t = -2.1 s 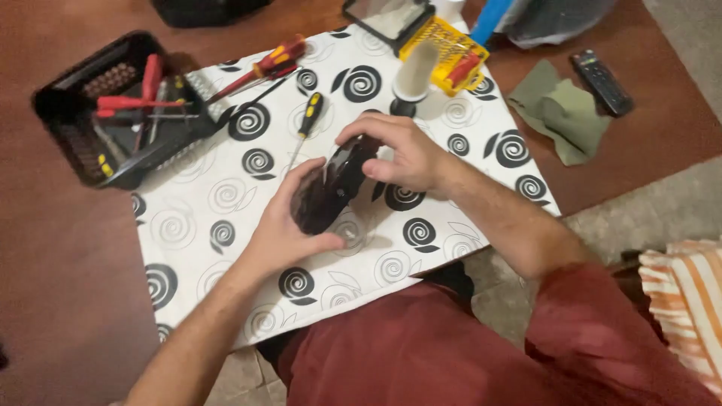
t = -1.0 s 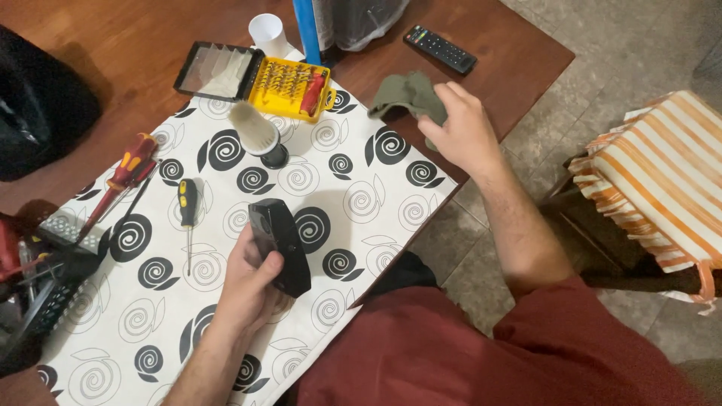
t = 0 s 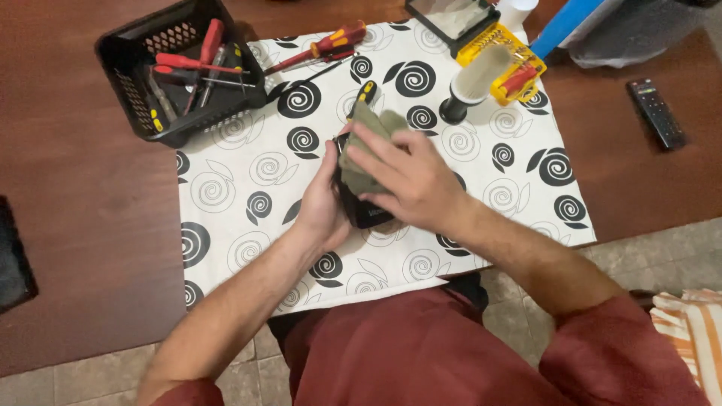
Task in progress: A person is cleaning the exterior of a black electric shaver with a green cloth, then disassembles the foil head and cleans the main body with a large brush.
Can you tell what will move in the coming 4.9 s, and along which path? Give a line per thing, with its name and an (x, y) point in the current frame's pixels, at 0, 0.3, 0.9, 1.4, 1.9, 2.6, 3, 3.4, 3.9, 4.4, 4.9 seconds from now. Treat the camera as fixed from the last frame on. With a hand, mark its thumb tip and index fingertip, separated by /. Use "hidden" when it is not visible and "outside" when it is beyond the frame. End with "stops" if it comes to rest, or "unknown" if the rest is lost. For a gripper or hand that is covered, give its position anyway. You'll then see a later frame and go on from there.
black electric shaver: (359, 197) (328, 147) (343, 192) (309, 152) (313, 133) (325, 145) (317, 151) (310, 143) (315, 147) (323, 141) (348, 164)
green cloth: (370, 144) (354, 172) (337, 144) (335, 151) (338, 177) (374, 137) (369, 128) (355, 144) (335, 142) (340, 162) (341, 115)
left hand: (331, 143)/(369, 129) (303, 134)/(336, 112) (303, 127)/(339, 105) (267, 110)/(325, 92) (271, 121)/(313, 90) (271, 108)/(335, 97) (274, 113)/(333, 103) (264, 113)/(315, 99) (273, 111)/(327, 97) (280, 111)/(325, 96) (310, 116)/(358, 117)
right hand: (355, 194)/(346, 146) (340, 218)/(326, 178) (324, 179)/(309, 133) (334, 188)/(315, 144) (330, 224)/(308, 187) (367, 126)/(370, 108) (321, 154)/(323, 150) (333, 162)/(320, 157) (330, 156)/(312, 152) (345, 172)/(324, 171) (339, 136)/(328, 116)

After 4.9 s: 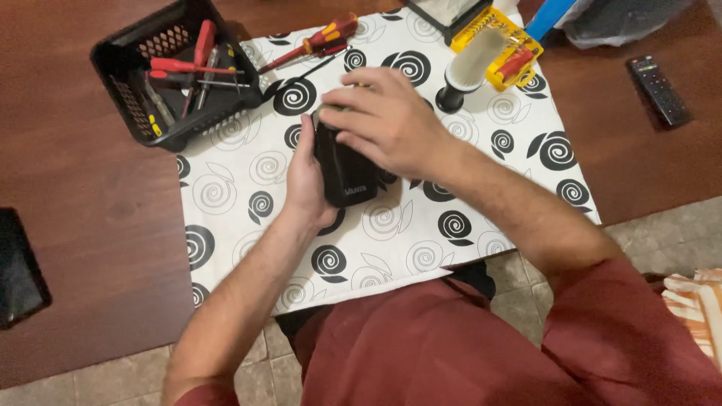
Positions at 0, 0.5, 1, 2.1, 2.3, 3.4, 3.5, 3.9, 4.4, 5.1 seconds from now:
black electric shaver: (344, 161) (335, 169) (326, 145) (308, 137) (310, 137) (317, 120) (316, 120) (313, 120) (302, 118) (302, 141)
green cloth: (333, 111) (369, 112) (380, 163) (412, 152) (427, 169) (372, 141) (355, 130) (358, 139) (341, 144) (345, 123)
left hand: (304, 114)/(352, 113) (305, 110)/(355, 104) (276, 106)/(326, 88) (264, 110)/(290, 80) (266, 116)/(291, 79) (306, 127)/(325, 96) (305, 131)/(322, 100) (300, 127)/(322, 94) (255, 110)/(313, 84) (261, 105)/(316, 88)
right hand: (334, 134)/(321, 114) (325, 201)/(314, 119) (361, 158)/(389, 124) (441, 164)/(458, 107) (436, 174)/(458, 168) (326, 232)/(328, 146) (324, 218)/(322, 127) (322, 224)/(324, 146) (326, 222)/(319, 161) (315, 201)/(318, 116)

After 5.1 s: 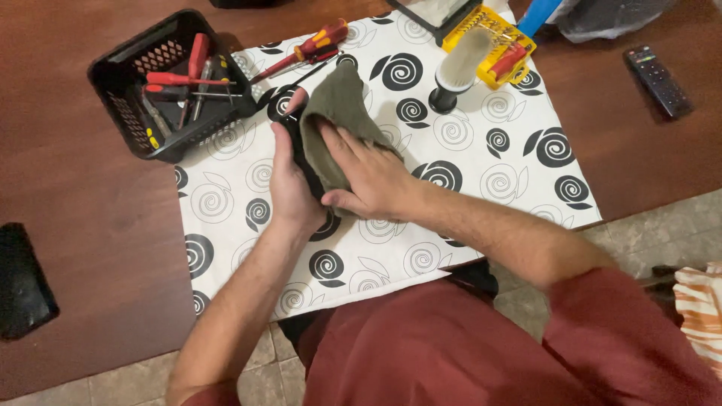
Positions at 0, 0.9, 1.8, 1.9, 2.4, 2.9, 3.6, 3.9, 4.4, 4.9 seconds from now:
black electric shaver: (300, 147) (287, 114) (321, 136) (325, 138) (345, 151) (349, 151) (332, 148) hidden hidden hidden
green cloth: (342, 126) (324, 156) (337, 122) (338, 126) (379, 168) (382, 176) (376, 159) (366, 151) stops
left hand: (257, 113)/(312, 93) (259, 114)/(297, 93) (292, 120)/(335, 112) (292, 126)/(334, 116) (316, 146)/(348, 116) (320, 142)/(355, 114) (303, 134)/(337, 101) (326, 130)/(363, 114) (326, 131)/(365, 107) (333, 138)/(371, 123)
right hand: (315, 206)/(315, 121) (318, 213)/(308, 184) (318, 197)/(315, 95) (319, 202)/(313, 102) (364, 254)/(359, 185) (365, 248)/(364, 190) (362, 229)/(357, 163) (347, 222)/(344, 141) (359, 224)/(355, 131) (356, 219)/(349, 115)

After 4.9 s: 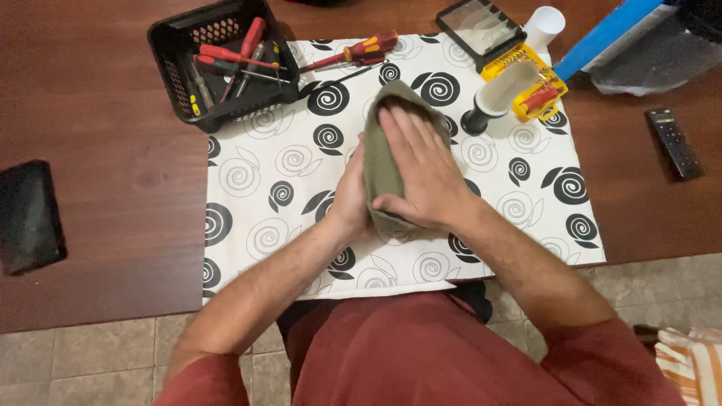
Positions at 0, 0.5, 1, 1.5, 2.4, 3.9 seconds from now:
black electric shaver: hidden (354, 138) (368, 137) (367, 156) (380, 171) (398, 165)
green cloth: (395, 152) (393, 145) (394, 167) (446, 178) (412, 172) (429, 186)
left hand: (363, 131)/(401, 125) (338, 118)/(375, 95) (337, 113)/(388, 108) (317, 117)/(377, 105) (356, 134)/(387, 123) (366, 129)/(391, 104)
right hand: (370, 212)/(382, 113) (372, 214)/(375, 132) (375, 222)/(359, 185) (482, 186)/(445, 168) (402, 198)/(416, 127) (447, 149)/(427, 132)

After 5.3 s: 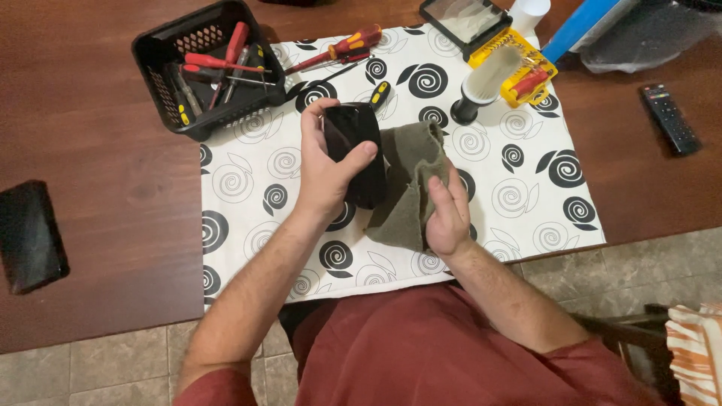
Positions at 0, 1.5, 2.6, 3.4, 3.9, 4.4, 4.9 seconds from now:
black electric shaver: (357, 153) (341, 131) (347, 144) (333, 140) (325, 138) (348, 149) (336, 138)
green cloth: (408, 184) (372, 168) (384, 143) (368, 129) (386, 164) (387, 158) (380, 163)
left hand: (375, 145)/(335, 104) (304, 112)/(344, 93) (326, 113)/(363, 93) (300, 101)/(344, 89) (273, 104)/(320, 77) (316, 104)/(352, 93) (302, 106)/(328, 93)
right hand: (432, 180)/(423, 148) (344, 229)/(344, 182) (347, 201)/(376, 127) (333, 201)/(351, 121) (351, 210)/(358, 163) (356, 221)/(370, 175) (350, 214)/(360, 171)

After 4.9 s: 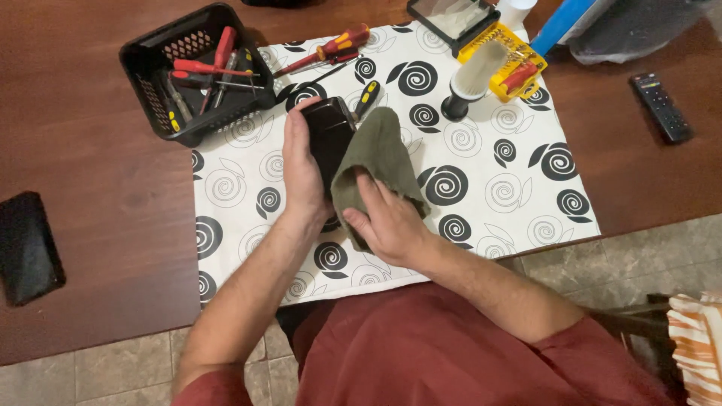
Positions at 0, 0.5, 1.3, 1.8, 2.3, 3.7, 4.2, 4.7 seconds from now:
black electric shaver: (329, 141) (338, 155) (319, 141) (338, 157) (314, 136) (362, 189) (328, 159) (329, 130)
green cloth: (376, 164) (385, 129) (380, 160) (377, 135) (377, 167) (390, 169) (368, 168) (366, 138)
left hand: (294, 110)/(320, 95) (315, 118)/(345, 103) (282, 108)/(339, 98) (324, 113)/(354, 107) (273, 100)/(301, 95) (350, 132)/(373, 126) (291, 117)/(350, 112) (317, 114)/(357, 122)
right hand: (347, 216)/(356, 172) (344, 175)/(359, 120) (351, 230)/(354, 199) (348, 191)/(360, 159) (355, 215)/(357, 198) (384, 148)/(379, 138) (348, 207)/(350, 174) (330, 206)/(345, 150)

